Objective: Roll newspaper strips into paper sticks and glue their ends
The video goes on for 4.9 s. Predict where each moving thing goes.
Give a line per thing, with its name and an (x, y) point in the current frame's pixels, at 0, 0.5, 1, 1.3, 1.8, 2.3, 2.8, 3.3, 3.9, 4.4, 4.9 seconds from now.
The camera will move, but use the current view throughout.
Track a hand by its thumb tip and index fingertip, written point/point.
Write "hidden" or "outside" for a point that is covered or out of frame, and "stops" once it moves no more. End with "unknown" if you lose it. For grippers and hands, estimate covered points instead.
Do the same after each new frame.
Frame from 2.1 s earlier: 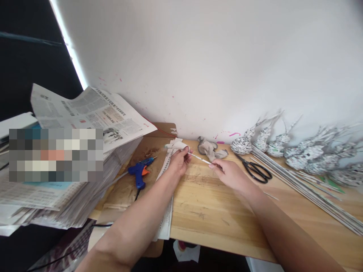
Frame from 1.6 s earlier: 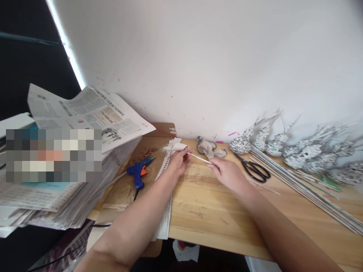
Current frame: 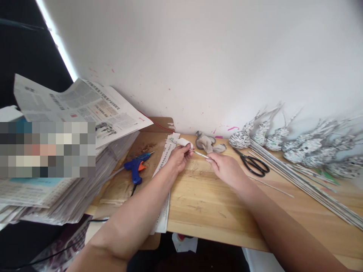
left hand: (190, 145)/(190, 145) (192, 146)/(193, 147) (193, 146)/(193, 147) (193, 146)/(193, 147) (194, 145)/(195, 145) (197, 147)/(198, 148) stops
right hand: (209, 160)/(207, 160) (209, 159)/(208, 164) (208, 160)/(207, 167) (208, 160)/(207, 168) (209, 158)/(210, 163) (208, 161)/(209, 164) (207, 160)/(208, 162) (206, 161)/(206, 160) (208, 160)/(207, 166) stops

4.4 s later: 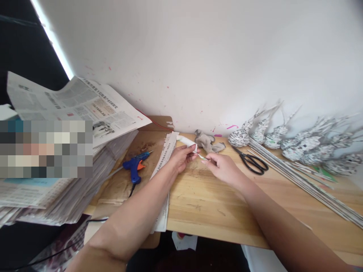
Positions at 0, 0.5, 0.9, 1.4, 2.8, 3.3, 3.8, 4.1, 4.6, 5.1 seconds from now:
right hand: (204, 160)/(205, 165) (205, 159)/(205, 163) (205, 157)/(204, 163) (211, 153)/(211, 151) (207, 157)/(207, 160) (206, 160)/(206, 161) (207, 158)/(205, 163) (205, 160)/(205, 160) (207, 159)/(204, 163) (207, 158)/(208, 161)

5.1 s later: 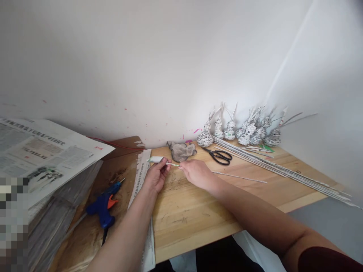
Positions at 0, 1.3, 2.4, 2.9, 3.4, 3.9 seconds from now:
right hand: (180, 167)/(183, 169) (181, 169)/(182, 175) (180, 168)/(182, 171) (177, 170)/(182, 180) (180, 169)/(181, 172) (179, 169)/(182, 172)

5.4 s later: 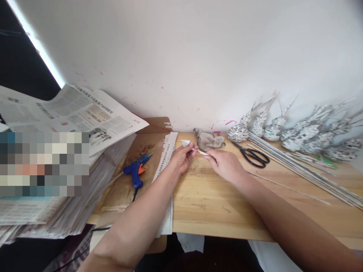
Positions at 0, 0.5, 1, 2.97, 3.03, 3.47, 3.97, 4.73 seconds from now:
rolled newspaper stick: (204, 153) (203, 153) (203, 155) (213, 157) (215, 157) (219, 159) (215, 161) (225, 174)
left hand: (193, 143)/(194, 145) (193, 144)/(193, 144) (192, 143)/(193, 144) (186, 140)/(189, 141) (186, 139)/(188, 141) (183, 138)/(186, 141) (181, 136)/(184, 140) (196, 143)/(201, 146)

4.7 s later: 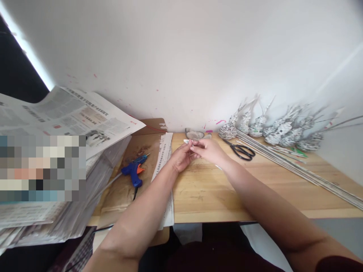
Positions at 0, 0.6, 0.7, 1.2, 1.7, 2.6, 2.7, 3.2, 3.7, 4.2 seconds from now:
rolled newspaper stick: (218, 167) (234, 157) (235, 157) (238, 156) (236, 156) (231, 157) (230, 156) (231, 157) (234, 157) (237, 156)
crumpled gray rag: (197, 134) (197, 134) (197, 134) (204, 138) (202, 136) (203, 136) (205, 132) (207, 135) (202, 136) (208, 138)
left hand: (192, 140)/(197, 143) (186, 138)/(192, 145) (190, 140)/(193, 142) (203, 141)/(204, 135) (203, 129)/(194, 137) (205, 127)/(195, 134) (207, 123)/(196, 132) (208, 127)/(205, 127) (204, 119)/(201, 127) (212, 136)/(211, 136)

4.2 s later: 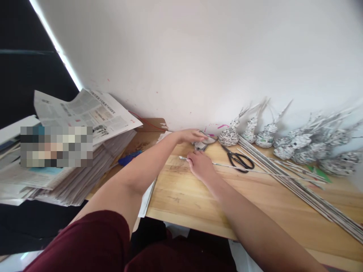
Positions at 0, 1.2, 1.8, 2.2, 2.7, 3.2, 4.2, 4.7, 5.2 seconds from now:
rolled newspaper stick: (228, 165) (226, 168) (227, 166) (228, 166) (226, 166) (217, 168) (191, 151) (191, 155) (191, 158)
crumpled gray rag: (203, 142) hidden (188, 145) (206, 140) stops
right hand: (188, 159)/(188, 160) (189, 158)/(188, 159) (187, 161)/(186, 162) (189, 159)/(188, 160) (193, 151)/(193, 152) (190, 150)/(186, 147) (195, 154)/(196, 158) (193, 155)/(194, 163) (193, 156)/(193, 167)

